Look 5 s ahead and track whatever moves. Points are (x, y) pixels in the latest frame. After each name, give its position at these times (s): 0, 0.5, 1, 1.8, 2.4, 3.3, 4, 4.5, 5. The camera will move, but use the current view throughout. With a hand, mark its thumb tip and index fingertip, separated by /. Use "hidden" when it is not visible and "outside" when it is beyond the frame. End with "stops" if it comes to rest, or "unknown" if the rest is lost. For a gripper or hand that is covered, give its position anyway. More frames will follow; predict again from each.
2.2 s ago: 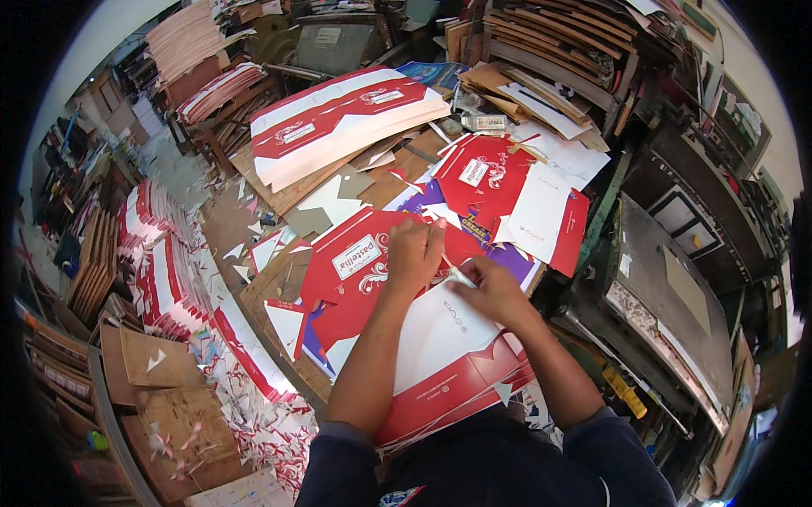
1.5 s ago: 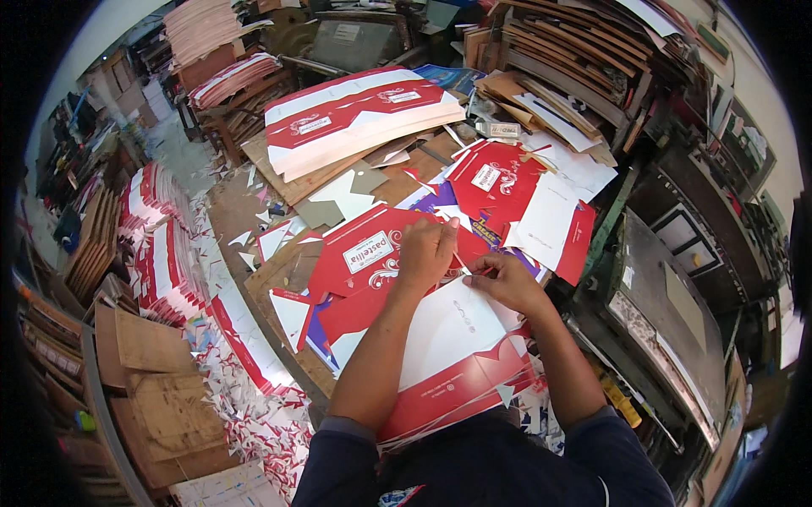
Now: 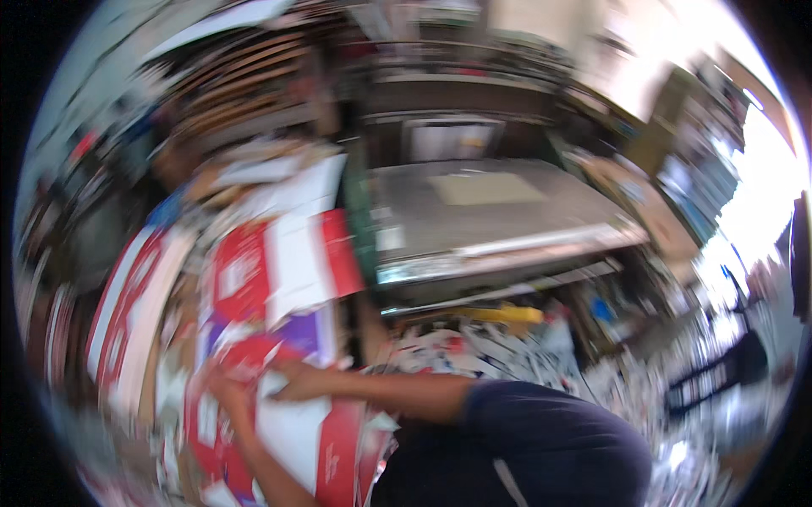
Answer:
stack of red and white die-cut carton sheets: (273, 425) (265, 399) (263, 407) (262, 422) (208, 475) (221, 483) (216, 482) (212, 501) (212, 504)
red triangular cardboard offcut: hidden hidden hidden hidden (173, 377) (196, 404) (170, 396) (169, 391) (170, 374)
left hand: (231, 360)/(223, 358) (211, 356)/(214, 367) (243, 362)/(231, 373) (174, 396)/(160, 389) (132, 501)/outside (222, 480)/(149, 486) (211, 432)/(194, 435) (225, 446)/(191, 441) (244, 424)/(209, 411)
right hand: (270, 399)/(262, 368) (272, 408)/(277, 390) (314, 413)/(316, 396) (316, 447)/(297, 417) (227, 404)/(220, 389) (239, 438)/(218, 417) (229, 427)/(212, 412) (173, 415)/(201, 412) (172, 399)/(194, 399)

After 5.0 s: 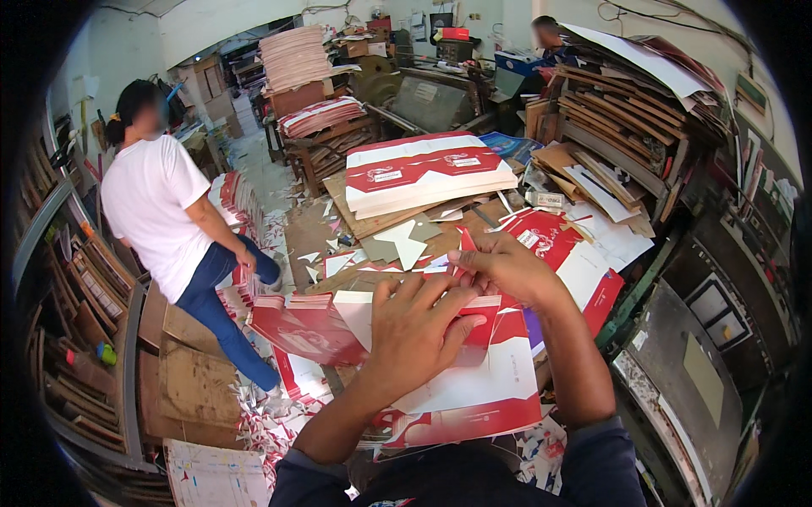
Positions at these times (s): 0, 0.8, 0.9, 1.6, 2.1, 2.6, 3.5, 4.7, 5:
stack of red and white die-cut carton sheets: (374, 323) (358, 316) (366, 305) (433, 324) (448, 328) (428, 327) (339, 260) (355, 280) (381, 281)
thin cardboard trim strips: hidden hidden hidden (481, 308) (506, 302) (521, 316) hidden hidden hidden
left hand: (478, 324)/(472, 292) (470, 302)/(456, 263) (474, 303)/(462, 264) (471, 303)/(451, 279) (468, 309)/(445, 285) (430, 285)/(408, 270) (222, 240)/(243, 244) (301, 265)/(269, 228) (322, 261)/(292, 214)
right hand: (450, 256)/(458, 273) (371, 370)/(356, 273) (432, 305)/(451, 215) (509, 294)/(500, 279) (510, 299)/(496, 312) (525, 320)/(522, 339) (497, 270)/(513, 232) (404, 232)/(414, 229) (458, 243)/(455, 245)

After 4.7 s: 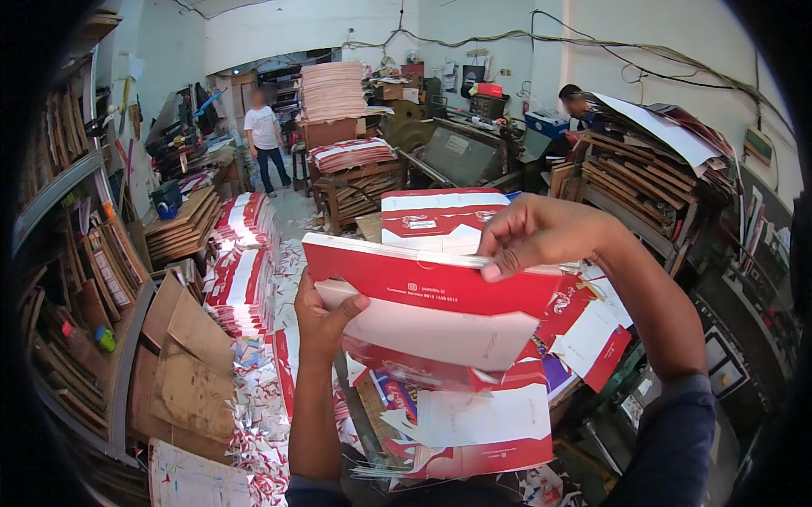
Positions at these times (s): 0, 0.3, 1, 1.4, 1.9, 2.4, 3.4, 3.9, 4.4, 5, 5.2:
stack of red and white die-cut carton sheets: (425, 317) (448, 319) (444, 306) (439, 330) (429, 331) (425, 336) (401, 309) (347, 299) (387, 319) (391, 324) (394, 324)
thin cardboard trim strips: hidden hidden hidden (481, 354) (474, 361) (526, 353) (506, 301) hidden hidden hidden hidden
left hand: (368, 298)/(333, 258) (391, 297)/(361, 249) (461, 294)/(454, 244) (458, 295)/(431, 268) (435, 299)/(391, 272) (406, 286)/(372, 262) (319, 197)/(317, 204) (261, 198)/(271, 208) (283, 212)/(290, 221) (285, 221)/(295, 227) (289, 224)/(296, 229)
right hand: (485, 279)/(485, 278) (522, 291)/(514, 294) (517, 339)/(512, 336) (486, 367)/(486, 364) (471, 374)/(467, 372) (529, 346)/(527, 371) (499, 307)/(477, 297) (539, 305)/(525, 328) (491, 292)/(468, 288) (499, 305)/(495, 288) (505, 311)/(499, 295)

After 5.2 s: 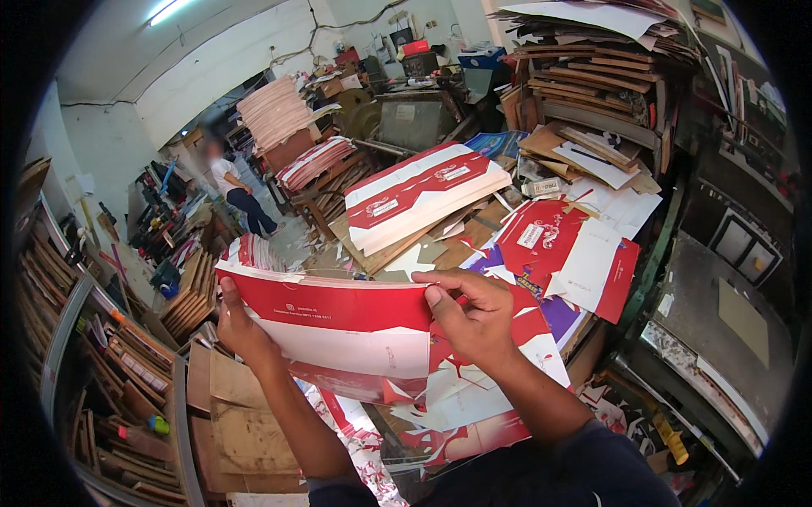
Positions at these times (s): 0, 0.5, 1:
left hand: (222, 279)/(240, 276) (216, 292)/(236, 285) (215, 295)/(235, 288)
right hand: (430, 291)/(418, 276) (429, 301)/(424, 283) (447, 288)/(447, 277)

